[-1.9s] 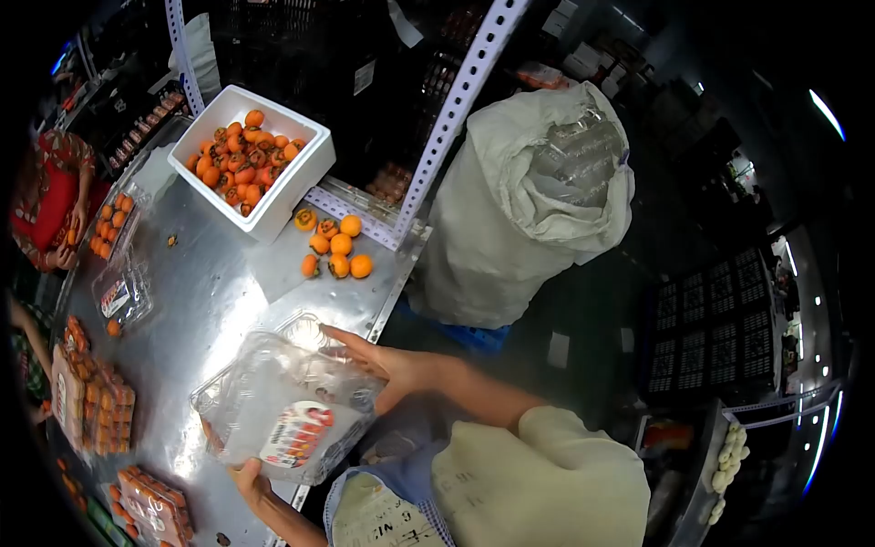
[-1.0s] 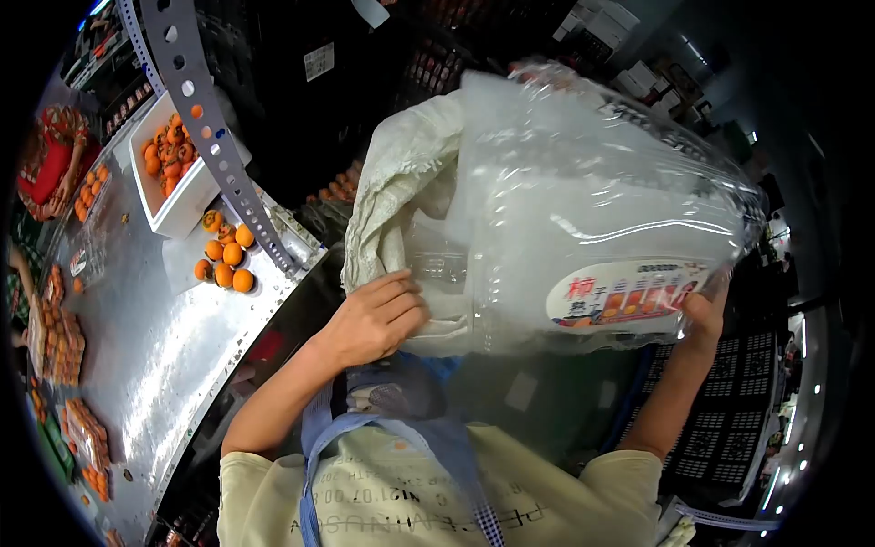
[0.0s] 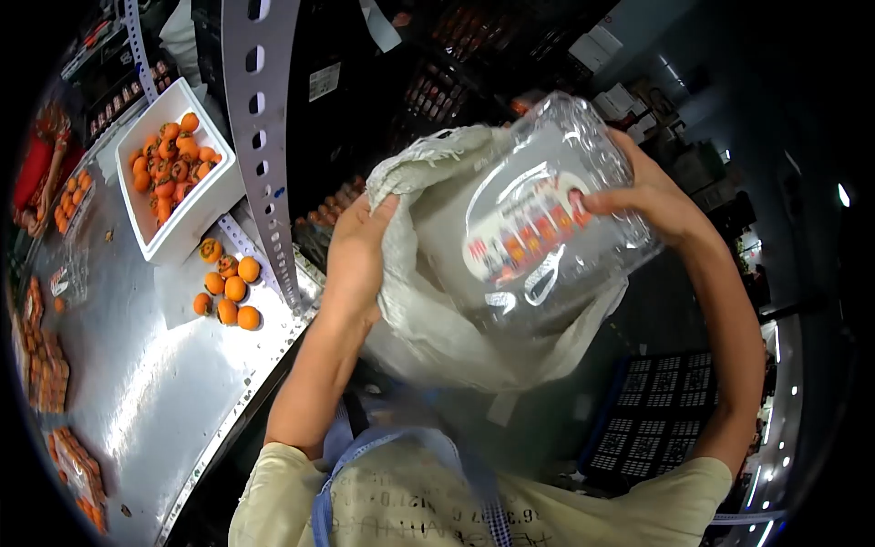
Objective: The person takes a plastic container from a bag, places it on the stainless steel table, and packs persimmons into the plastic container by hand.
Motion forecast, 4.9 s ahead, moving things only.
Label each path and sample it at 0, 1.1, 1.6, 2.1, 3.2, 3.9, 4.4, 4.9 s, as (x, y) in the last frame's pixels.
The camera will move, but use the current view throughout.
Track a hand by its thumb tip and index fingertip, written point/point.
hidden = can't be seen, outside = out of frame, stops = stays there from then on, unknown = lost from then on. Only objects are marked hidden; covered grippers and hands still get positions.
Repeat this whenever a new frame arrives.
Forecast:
stack of empty clear plastic containers: (533, 226) hidden hidden hidden (552, 218) (555, 191) (532, 227) hidden
large white woven sack: (472, 280) (430, 284) (426, 282) (433, 259) (469, 283) (486, 264) (468, 278) (156, 427)
left hand: (396, 190)/(414, 185) (499, 360)/(545, 307) (515, 297)/(554, 268) (377, 228)/(361, 220) (371, 251)/(364, 253) (417, 222)/(400, 191) (407, 261)/(413, 243) outside
right hand: (592, 203)/(590, 135) (474, 330)/(475, 279) (466, 271)/(455, 245) (427, 242)/(412, 226) (485, 296)/(477, 269) (551, 257)/(552, 226) (550, 273)/(549, 227) (337, 374)/(328, 345)

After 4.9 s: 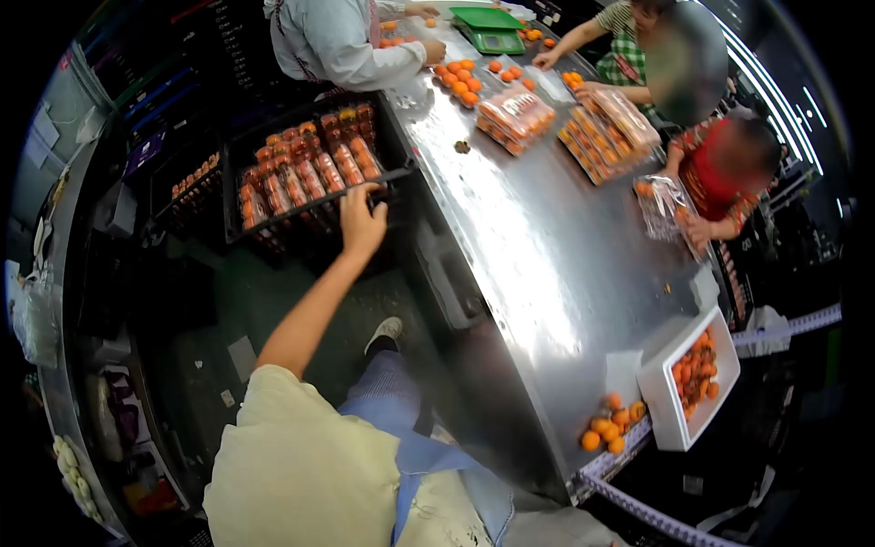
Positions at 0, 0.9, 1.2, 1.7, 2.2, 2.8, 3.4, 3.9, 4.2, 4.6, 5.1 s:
clear labelled persimmon clamshell box: (358, 161) (383, 151) (391, 124) (524, 159) (558, 227) (556, 217) (553, 224) (551, 196) (550, 204) (549, 203) (556, 179)
white foam liner sheet: hidden hidden hidden (515, 168) (551, 238) (551, 228) (547, 240) (546, 209) (546, 215) (545, 215) (578, 160)
left hand: (383, 206)/(377, 189) (386, 157)/(393, 156) (371, 116)/(383, 107) (519, 140)/(526, 136) (515, 202)/(520, 205) (507, 198)/(509, 204) (554, 210)/(549, 210) (496, 205)/(497, 206) (495, 199)/(496, 197) stops
right hand: outside/(613, 545) (531, 286)/(531, 281) (559, 284)/(559, 280) (550, 205)/(532, 207) (560, 265)/(573, 281) (516, 213)/(538, 195) (548, 266)/(525, 273) (514, 188)/(523, 173) (503, 195)/(507, 182) (503, 184)/(510, 178) (583, 172)/(588, 159)

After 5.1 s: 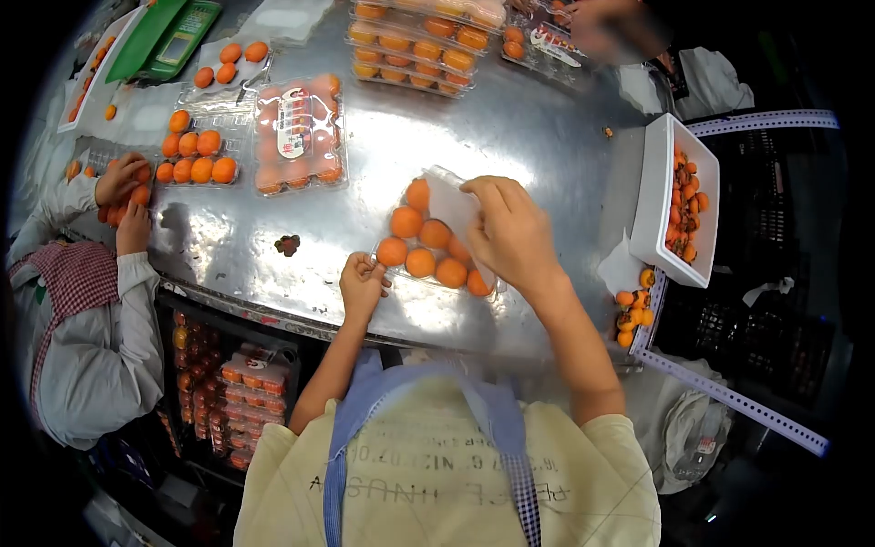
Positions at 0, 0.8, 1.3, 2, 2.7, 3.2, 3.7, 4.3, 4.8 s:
clear labelled persimmon clamshell box: (440, 239) (449, 240) (445, 251) (443, 252) (440, 264) (436, 275) stops
white foam liner sheet: (455, 205) (456, 233) (456, 242) (452, 167) (357, 186) (454, 177) (456, 184) (452, 177) (468, 179)
closed labelled persimmon clamshell box: (299, 134) (299, 134) (299, 134) (299, 134) (299, 134) (299, 134) (299, 134) (323, 133) (342, 146)
left hand: (382, 266)/(373, 263) (474, 263)/(474, 260) (481, 269)/(481, 270) (482, 135)/(467, 151) (401, 191)/(385, 158) (504, 233)/(502, 204) (357, 191)/(354, 185) (366, 166)/(367, 168) (395, 181)/(398, 184)
right hand: (478, 219)/(471, 192) (501, 310)/(503, 307) (494, 306)/(496, 311) (515, 245)/(518, 244) (501, 203)/(499, 216) (510, 226)/(511, 234) (458, 209)/(462, 187) (455, 198)/(458, 175) (496, 191)/(506, 174)

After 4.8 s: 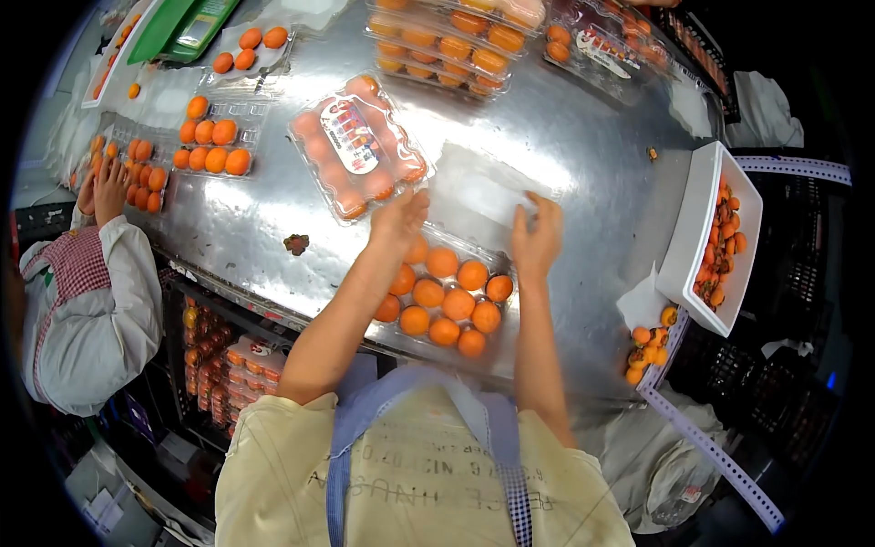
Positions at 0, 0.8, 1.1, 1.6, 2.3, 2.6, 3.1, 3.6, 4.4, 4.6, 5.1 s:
persimmon: (499, 287) (499, 287) (500, 277) (522, 277) (487, 300) (479, 291) (482, 301) (513, 303) (508, 277) hidden hidden
persimmon: (472, 275) (472, 275) (472, 275) (472, 275) (472, 275) (472, 275) (472, 275) (472, 275) (472, 275) (473, 267) (627, 256)
left hand: (410, 189)/(414, 191) (381, 268)/(382, 261) (391, 254)/(392, 240) (429, 274)/(431, 259) (475, 317)/(488, 275) (462, 284)/(477, 262) (472, 302)/(479, 271) (486, 321)/(502, 275) (405, 267)/(404, 251) (409, 271)/(410, 257) (393, 263)/(395, 251)
right hand: (518, 212)/(532, 194) (538, 213)/(554, 195) (505, 280)/(518, 264) (511, 285)/(521, 271) (487, 298)/(493, 280) (480, 309)/(495, 273) (472, 315)/(485, 276) (486, 309)/(501, 279) (483, 281)/(492, 260) (470, 279)/(482, 259) (641, 265)/(631, 247)

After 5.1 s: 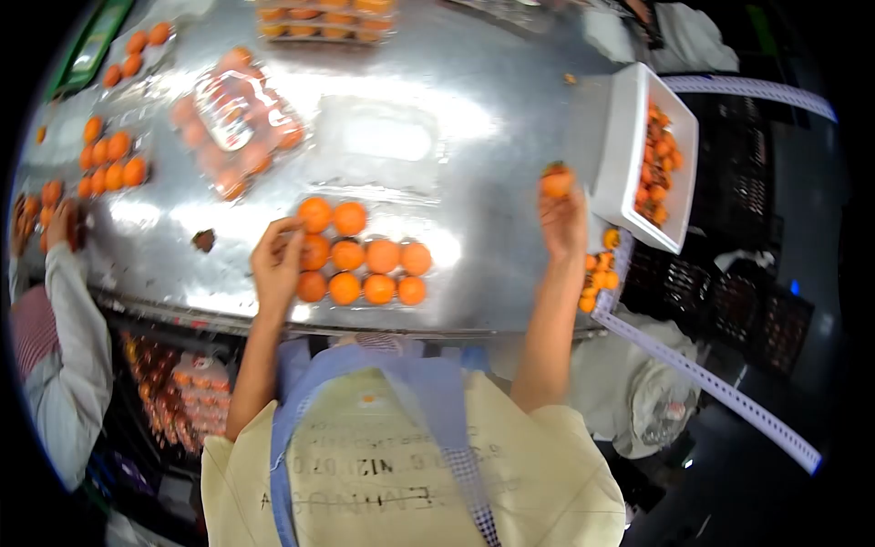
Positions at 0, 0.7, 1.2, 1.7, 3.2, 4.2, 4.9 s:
persimmon: (350, 217) (346, 218) (365, 212) (357, 213) (660, 197) hidden hidden
left hand: (300, 235)/(300, 222) (318, 232)/(320, 199) (308, 218)/(303, 191) (261, 206)/(304, 194) (309, 239)/(306, 223) (314, 268)/(315, 233) (283, 242)/(322, 226)
right hand: (574, 188)/(560, 172) (353, 237)/(349, 211) (365, 223)/(359, 199) (376, 203)/(347, 208) (658, 187)/(666, 187) (388, 275)/(394, 243) (399, 245)/(366, 243)

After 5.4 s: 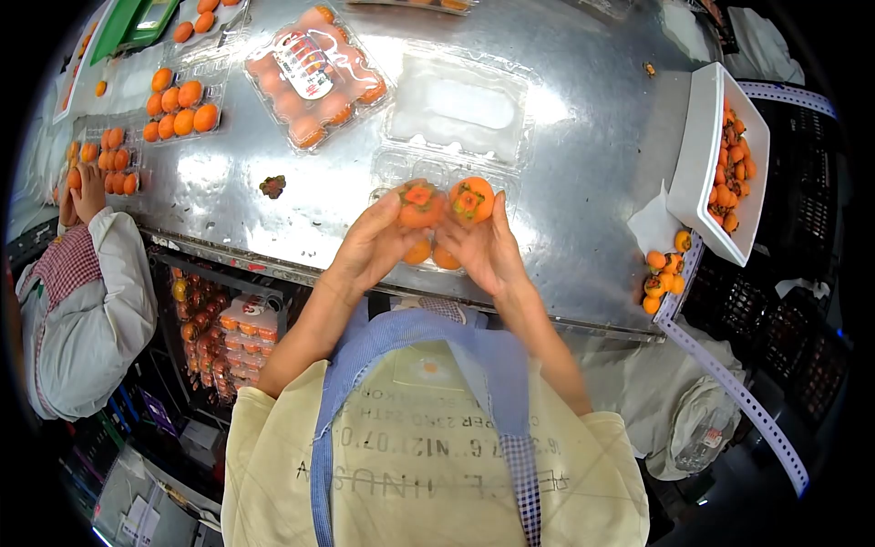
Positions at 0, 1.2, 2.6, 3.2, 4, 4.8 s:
persimmon: (470, 200) (737, 221) hidden hidden hidden hidden
persimmon: (421, 214) (421, 214) (422, 213) (325, 194) hidden (203, 157)
persimmon: (490, 226) (490, 226) (492, 221) (418, 214) (420, 208) hidden
persimmon: (380, 242) (380, 242) (380, 242) (380, 242) (337, 226) (214, 186)
left hand: (391, 189)/(423, 182) (430, 225)/(432, 209) (404, 238)/(403, 212) (319, 196)/(318, 177) (312, 208)/(330, 180) (191, 171)/(180, 166)
right hand: (504, 192)/(453, 190) (730, 217)/(745, 225) (492, 234)/(494, 216) (423, 231)/(422, 200) (420, 225)/(416, 200) (378, 260)/(358, 233)

